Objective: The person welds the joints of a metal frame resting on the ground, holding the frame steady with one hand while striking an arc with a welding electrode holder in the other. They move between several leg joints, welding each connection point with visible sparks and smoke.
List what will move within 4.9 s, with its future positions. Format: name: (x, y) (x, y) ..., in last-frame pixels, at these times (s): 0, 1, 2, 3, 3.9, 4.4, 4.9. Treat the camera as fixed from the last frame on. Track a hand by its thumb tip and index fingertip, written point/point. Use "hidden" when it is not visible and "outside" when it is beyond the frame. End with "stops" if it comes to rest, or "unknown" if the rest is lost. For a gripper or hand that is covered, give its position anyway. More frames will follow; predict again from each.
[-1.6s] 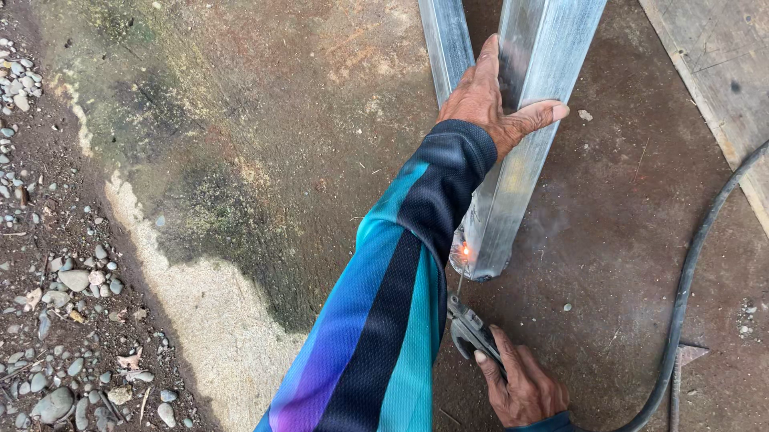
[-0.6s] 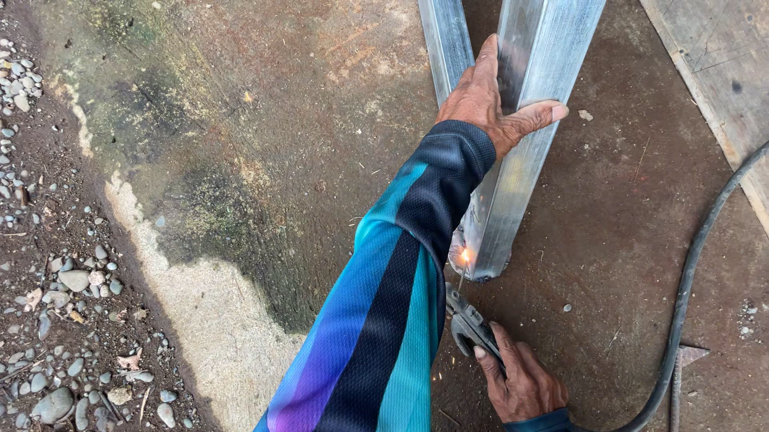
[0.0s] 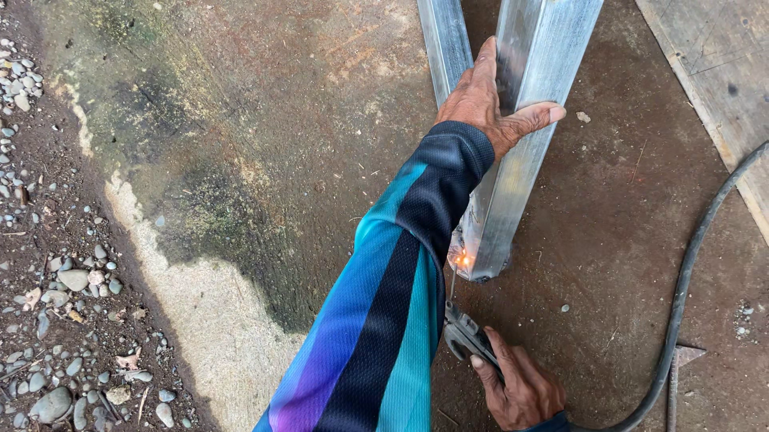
grey welding electrode holder: (466, 335) (470, 325) (468, 335) (471, 327) (492, 312) (480, 318) (472, 332)
right hand: (480, 360)/(493, 328) (483, 355)/(498, 324) (482, 361)/(494, 329) (485, 356)/(499, 327) (509, 336)/(503, 321) (495, 346)/(502, 315) (491, 356)/(500, 326)

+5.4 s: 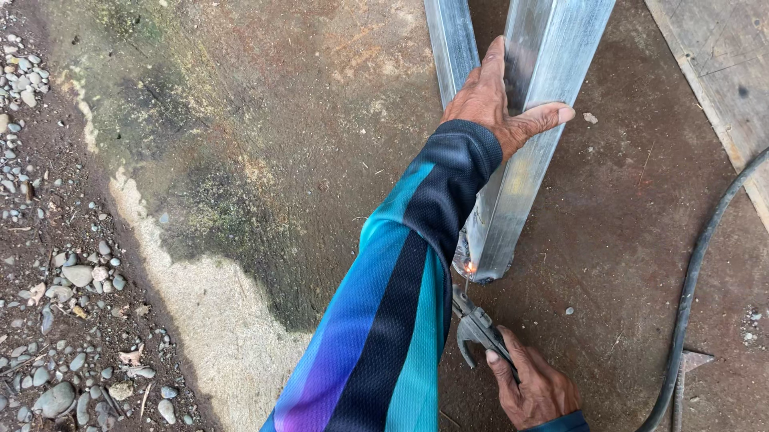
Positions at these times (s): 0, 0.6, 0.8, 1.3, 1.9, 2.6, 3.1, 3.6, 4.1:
grey welding electrode holder: (478, 329) (473, 341) (479, 329) (490, 321) (479, 332) (477, 348) (475, 346) (476, 328) (486, 325)
right hand: (496, 356)/(506, 329) (488, 364)/(498, 328) (496, 354)/(507, 326) (505, 346)/(511, 326) (495, 355)/(507, 328) (487, 373)/(495, 333) (489, 376)/(490, 334) (493, 356)/(503, 323) (505, 349)/(512, 330)

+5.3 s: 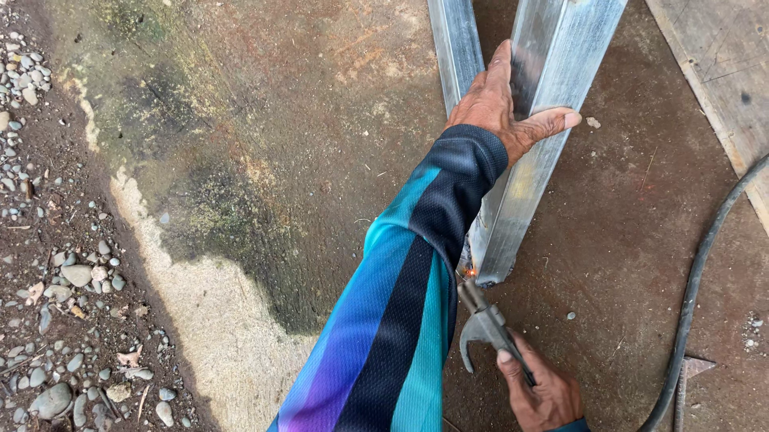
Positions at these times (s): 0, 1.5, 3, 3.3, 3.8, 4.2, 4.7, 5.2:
grey welding electrode holder: (488, 326) (479, 335) (479, 330) (475, 341) (480, 335) (479, 331) (479, 330) (478, 353)
right hand: (503, 354)/(511, 328) (495, 359)/(505, 332) (494, 356)/(507, 330) (494, 365)/(502, 332) (496, 359)/(507, 335) (493, 357)/(507, 331) (493, 355)/(506, 329) (490, 379)/(499, 340)

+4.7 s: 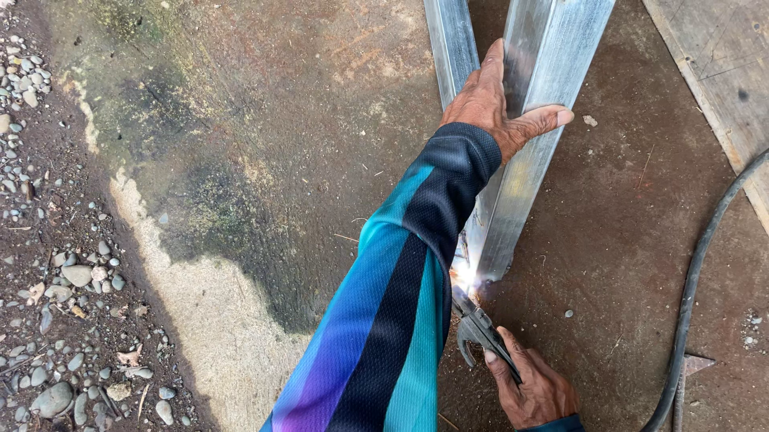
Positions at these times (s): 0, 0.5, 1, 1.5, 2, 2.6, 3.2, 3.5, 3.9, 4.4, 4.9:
grey welding electrode holder: (478, 329) (477, 352) (505, 348) (692, 349) (629, 355) (615, 315) (477, 361) (472, 356) (467, 330) (470, 320) (464, 323)
left hand: (567, 123)/(493, 42) (571, 122)/(495, 42) (577, 117)/(502, 41) (585, 118)/(499, 46) (570, 113)/(480, 47) (524, 117)/(456, 51) (423, 116)/(393, 104) (386, 140)/(355, 122) (374, 151)/(348, 149) (434, 126)/(395, 114) (452, 127)/(400, 114)
right hand: (492, 354)/(505, 328) (489, 377)/(498, 339) (531, 385)/(538, 347) (729, 387)/(718, 352) (671, 404)/(669, 356) (642, 348)/(622, 343) (475, 378)/(477, 363) (473, 374)/(475, 357) (472, 369)/(471, 344) (482, 356)/(474, 335) (476, 355)/(475, 334)

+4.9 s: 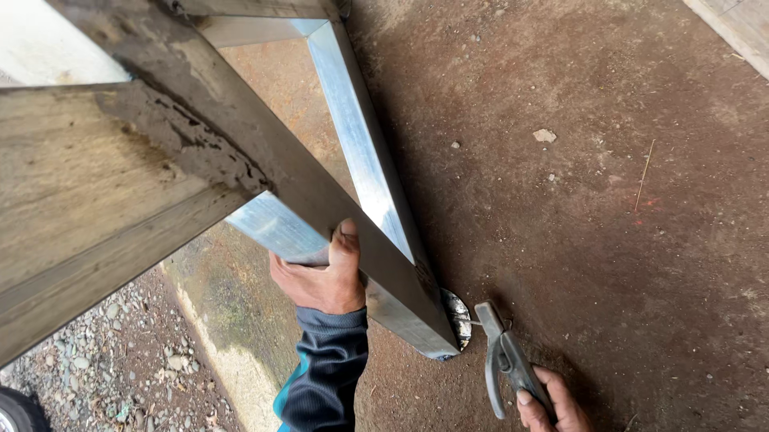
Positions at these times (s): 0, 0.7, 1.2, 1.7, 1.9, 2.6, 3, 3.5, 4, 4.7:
grey welding electrode holder: (506, 356) (478, 358) (502, 356) (483, 365) (482, 362) (481, 359) (506, 366) (502, 377) (494, 373) (504, 373)
left hand: (348, 223)/(312, 216) (303, 227)/(283, 239) (293, 221)/(292, 235) (299, 225)/(294, 237) (299, 228)/(280, 240) (299, 232)/(268, 246) (314, 225)/(279, 233) (329, 227)/(285, 233) (329, 224)/(296, 229) (323, 224)/(304, 226)
right hand: (520, 395)/(521, 367) (492, 391)/(493, 369) (512, 396)/(513, 373) (501, 402)/(502, 377) (499, 400)/(497, 375) (502, 396)/(502, 369) (514, 418)/(517, 382) (517, 417)/(520, 391) (509, 415)/(508, 386) (518, 415)/(518, 384)

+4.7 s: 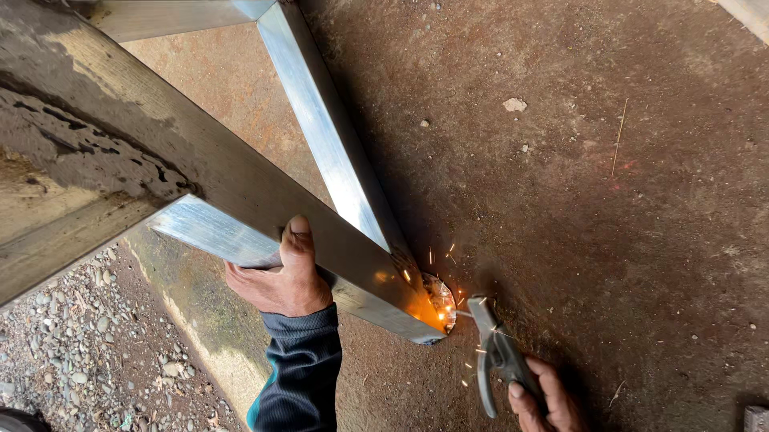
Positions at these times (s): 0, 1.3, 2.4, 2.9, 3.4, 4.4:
grey welding electrode holder: (499, 349) (489, 353) (503, 344) (501, 344) (499, 347) (538, 391)
left hand: (293, 219)/(276, 223) (302, 222)/(263, 232) (320, 205)/(283, 200) (318, 206)/(280, 199) (317, 205)/(285, 202) (351, 171)/(299, 155)
right hand: (515, 388)/(513, 358) (506, 388)/(512, 366) (520, 378)/(521, 356) (521, 382)/(521, 358) (518, 384)/(517, 361) (566, 431)/(562, 384)

